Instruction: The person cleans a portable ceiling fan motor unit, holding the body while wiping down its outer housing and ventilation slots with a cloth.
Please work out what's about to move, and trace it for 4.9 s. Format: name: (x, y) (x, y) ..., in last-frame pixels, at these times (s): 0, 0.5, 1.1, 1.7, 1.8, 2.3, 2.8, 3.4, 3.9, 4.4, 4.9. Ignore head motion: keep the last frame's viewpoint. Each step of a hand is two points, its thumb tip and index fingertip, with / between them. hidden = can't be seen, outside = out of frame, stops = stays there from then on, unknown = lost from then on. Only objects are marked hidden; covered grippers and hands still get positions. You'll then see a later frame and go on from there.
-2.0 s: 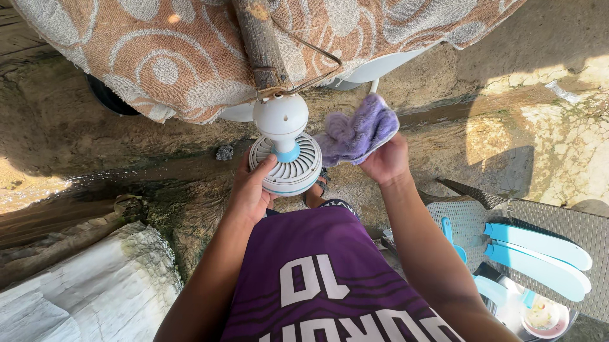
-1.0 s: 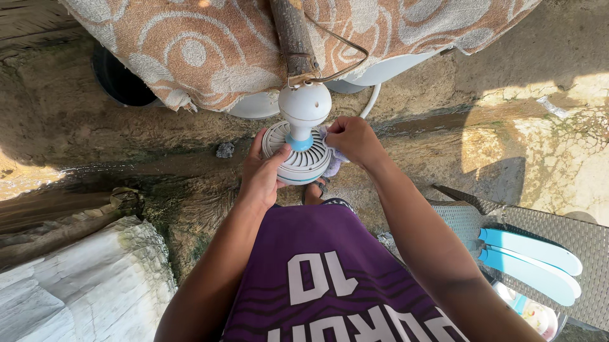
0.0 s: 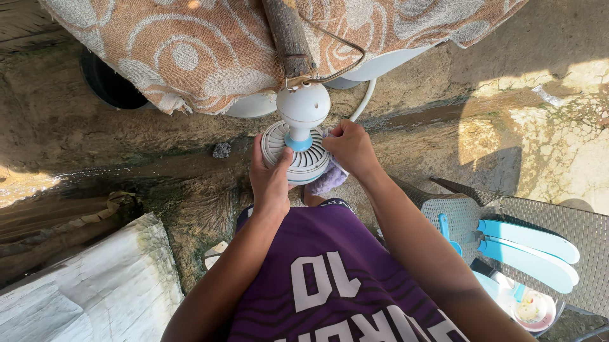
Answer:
purple cleaning cloth: (331, 171) (326, 152) (327, 140) (321, 170) (324, 162) (326, 176) (327, 138) (342, 132) (356, 144) (342, 154) (355, 132)
left hand: (290, 148)/(263, 131) (285, 151)/(258, 138) (284, 149)/(258, 136) (284, 149)/(254, 135) (285, 150)/(255, 135) (284, 149)/(256, 134) (284, 149)/(258, 134) (285, 152)/(263, 140) (290, 152)/(275, 141) stops
right hand: (326, 140)/(334, 140) (322, 154)/(332, 155) (321, 150)/(330, 150) (317, 141)/(325, 140) (319, 140)/(327, 139) (319, 149)/(328, 147) (321, 156)/(330, 154) (350, 127)/(349, 122) (376, 130)/(367, 124) (343, 140)/(334, 133) (371, 118)/(365, 120)

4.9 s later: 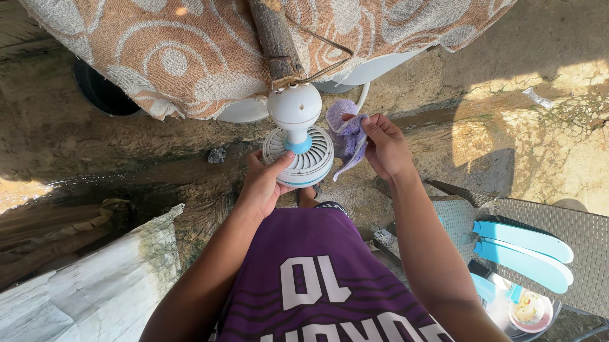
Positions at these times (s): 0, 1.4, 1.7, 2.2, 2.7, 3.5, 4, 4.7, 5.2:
purple cleaning cloth: (349, 135) (372, 134) (372, 150) (365, 155) (331, 165) (340, 162) (334, 151) (338, 151) (337, 158)
left hand: (288, 154)/(270, 148) (373, 143)/(366, 146) (373, 125)/(365, 127) (271, 143)/(249, 139) (276, 138)/(280, 130) (279, 144)/(280, 135) stops
right hand: (364, 121)/(358, 124) (391, 144)/(377, 137) (378, 159)/(373, 155) (375, 143)/(364, 132) (329, 146)/(335, 146) (322, 140)/(329, 135) (330, 152)/(337, 146) (333, 143)/(330, 141) (335, 151)/(341, 157)

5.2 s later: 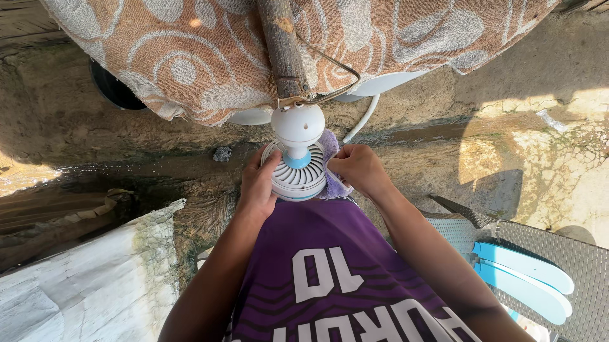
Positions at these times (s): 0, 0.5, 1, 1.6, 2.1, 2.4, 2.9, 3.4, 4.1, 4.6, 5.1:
purple cleaning cloth: (333, 171) (340, 165) (344, 160) (332, 178) (335, 174) (329, 176) (334, 184) (345, 165) (348, 179) (340, 157) (346, 167)
left hand: (276, 152)/(276, 144) (278, 156)/(281, 147) (282, 159)/(287, 150) (276, 156)/(277, 146) (275, 156)/(271, 154) (277, 158)/(274, 144) (281, 161)/(274, 143) (284, 164)/(277, 146) (283, 163)/(272, 147) (285, 163)/(276, 147) (285, 161)/(280, 146)
right hand: (331, 164)/(337, 171) (324, 152)/(325, 149) (315, 150)/(313, 143) (330, 171)/(340, 174) (336, 155)/(333, 156) (328, 171)/(332, 170) (325, 170)/(337, 170) (325, 154)/(319, 146) (329, 171)/(336, 164) (321, 149)/(314, 135) (350, 139)/(342, 144)

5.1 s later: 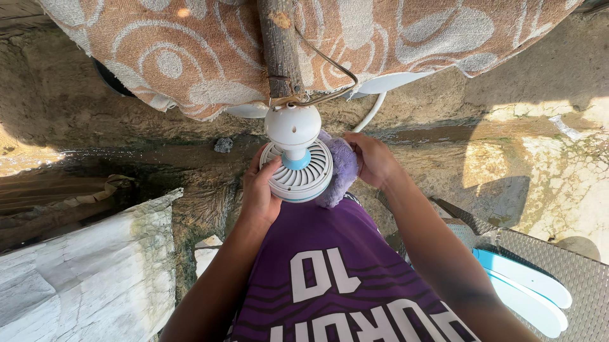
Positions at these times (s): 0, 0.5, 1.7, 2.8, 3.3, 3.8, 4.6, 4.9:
purple cleaning cloth: (341, 168) (334, 131) (339, 165) (335, 166) (329, 168) (333, 194) (340, 176) (337, 175)
left hand: (277, 159)/(274, 142) (277, 159)/(275, 143) (274, 156)/(285, 150) (272, 156)/(280, 154) (270, 156)/(275, 151) (269, 156)/(274, 151) (275, 158)/(287, 159) (275, 159)/(288, 160)
right hand: (346, 139)/(338, 143) (343, 140)/(339, 139) (335, 159)/(330, 153) (337, 195)/(324, 189) (337, 169)/(322, 172) (329, 184)/(320, 185) (336, 170)/(327, 170) (337, 176)/(327, 178)

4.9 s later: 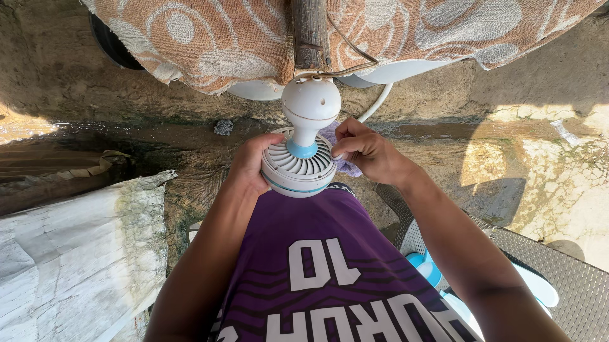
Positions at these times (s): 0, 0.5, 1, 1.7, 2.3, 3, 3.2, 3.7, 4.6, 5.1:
white and blue fan motor unit: (303, 144) (303, 145) (305, 143) (304, 141) (301, 138) (308, 132) (308, 132) (308, 132) (308, 141) (312, 134)
purple cleaning cloth: (341, 155) (344, 175) (341, 179) (350, 166) (351, 138) (358, 136) (355, 147) (373, 175) (355, 115) (350, 138)
left hand: (277, 135)/(290, 138) (277, 136)/(285, 136) (278, 133)/(284, 134) (279, 130)/(288, 128) (277, 129)/(283, 121) (266, 130)/(268, 130) (301, 155)/(299, 158) (389, 163)/(383, 158) (289, 154)/(263, 153) (298, 148)/(280, 143)
right hand: (341, 156)/(331, 158) (339, 167)/(329, 165) (335, 171)/(326, 168) (350, 154)/(342, 150) (377, 129)/(367, 121) (377, 128)/(368, 113) (368, 151)/(360, 134) (395, 170)/(400, 159) (361, 151)/(345, 151) (352, 148)/(339, 140)

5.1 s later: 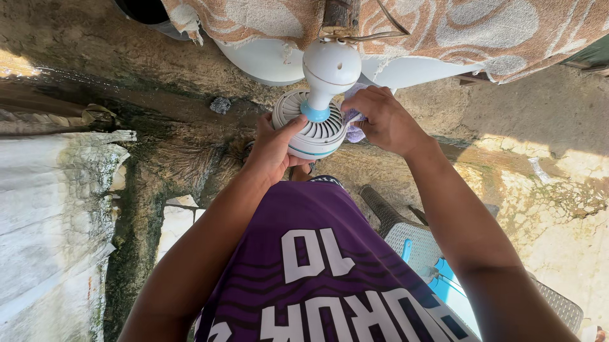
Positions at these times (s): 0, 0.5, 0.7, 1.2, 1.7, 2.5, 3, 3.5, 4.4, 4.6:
purple cleaning cloth: (355, 116) (346, 122) (346, 127) (340, 119) (347, 123) (356, 92) (351, 120) (347, 112) (347, 120) (348, 112)
right hand: (355, 128)/(345, 116) (350, 128)/(346, 114) (354, 129)/(346, 115) (348, 139)/(335, 129) (352, 129)/(344, 116) (359, 126)/(343, 117) (359, 125)/(345, 117) (352, 127)/(340, 113) (352, 134)/(344, 120) (350, 134)/(346, 118)

